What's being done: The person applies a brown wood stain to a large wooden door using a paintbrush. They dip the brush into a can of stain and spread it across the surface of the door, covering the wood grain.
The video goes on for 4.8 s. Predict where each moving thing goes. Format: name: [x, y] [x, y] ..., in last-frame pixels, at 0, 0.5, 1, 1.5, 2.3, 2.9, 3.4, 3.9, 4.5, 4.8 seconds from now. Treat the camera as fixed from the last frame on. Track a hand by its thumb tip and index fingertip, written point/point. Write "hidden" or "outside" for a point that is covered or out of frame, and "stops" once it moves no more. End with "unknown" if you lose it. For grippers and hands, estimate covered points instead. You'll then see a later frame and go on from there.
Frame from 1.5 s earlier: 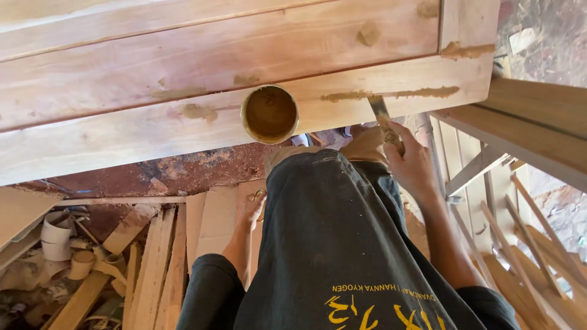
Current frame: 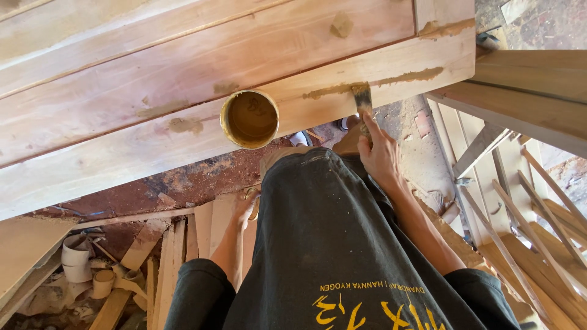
putty knife: [365, 108] [374, 105] [376, 106] [383, 102] [330, 103] [366, 98] [352, 88] [325, 102] [310, 110] [320, 115]
right hand: [361, 137]/[362, 111] [370, 133]/[372, 109] [374, 138]/[376, 112] [372, 124]/[379, 101] [326, 131]/[328, 107] [393, 106]/[376, 94] [378, 93]/[361, 86] [330, 126]/[324, 104] [313, 143]/[309, 113] [319, 143]/[316, 116]

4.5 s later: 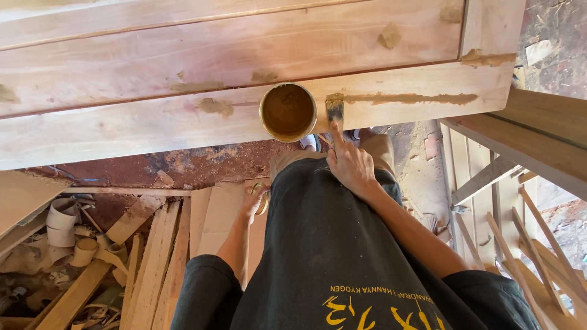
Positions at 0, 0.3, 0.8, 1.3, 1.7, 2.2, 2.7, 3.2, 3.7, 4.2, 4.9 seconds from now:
putty knife: [336, 117] [344, 124] [340, 117] [335, 116] [363, 120] [381, 121] [472, 121] [466, 119] [399, 125] [416, 124] [428, 129]
round gold can lid: [261, 201] [261, 201] [262, 199] [262, 201] [234, 194] [249, 137] [289, 125] [291, 119] [289, 115] [284, 115] [292, 115]
left hand: [273, 186]/[254, 187] [273, 186]/[253, 187] [274, 188]/[257, 187] [273, 187]/[256, 187] [247, 177]/[237, 181] [276, 143]/[232, 105] [318, 140]/[289, 97] [309, 137]/[291, 92] [313, 132]/[290, 87] [308, 130]/[290, 86] [316, 131]/[295, 89]
right hand: [333, 151]/[335, 120] [339, 152]/[340, 125] [337, 143]/[338, 118] [341, 142]/[334, 121] [379, 140]/[366, 129] [402, 140]/[386, 122] [483, 136]/[475, 116] [471, 132]/[465, 115] [396, 135]/[399, 123] [410, 133]/[417, 116] [419, 155]/[421, 133]

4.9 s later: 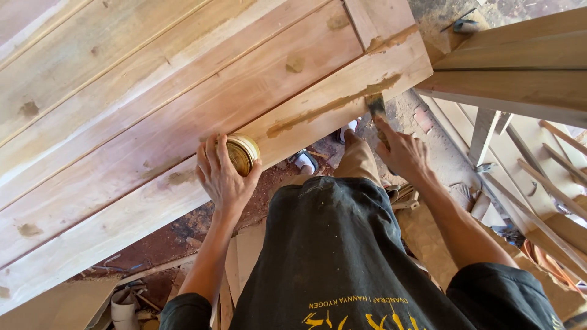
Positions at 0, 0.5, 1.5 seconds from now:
putty knife: [379, 116] [383, 117] [395, 105]
left hand: [261, 162]/[227, 135] [250, 156]/[225, 141] [247, 153]/[222, 135]
right hand: [379, 143]/[376, 120] [388, 147]/[382, 124] [402, 139]/[396, 115]

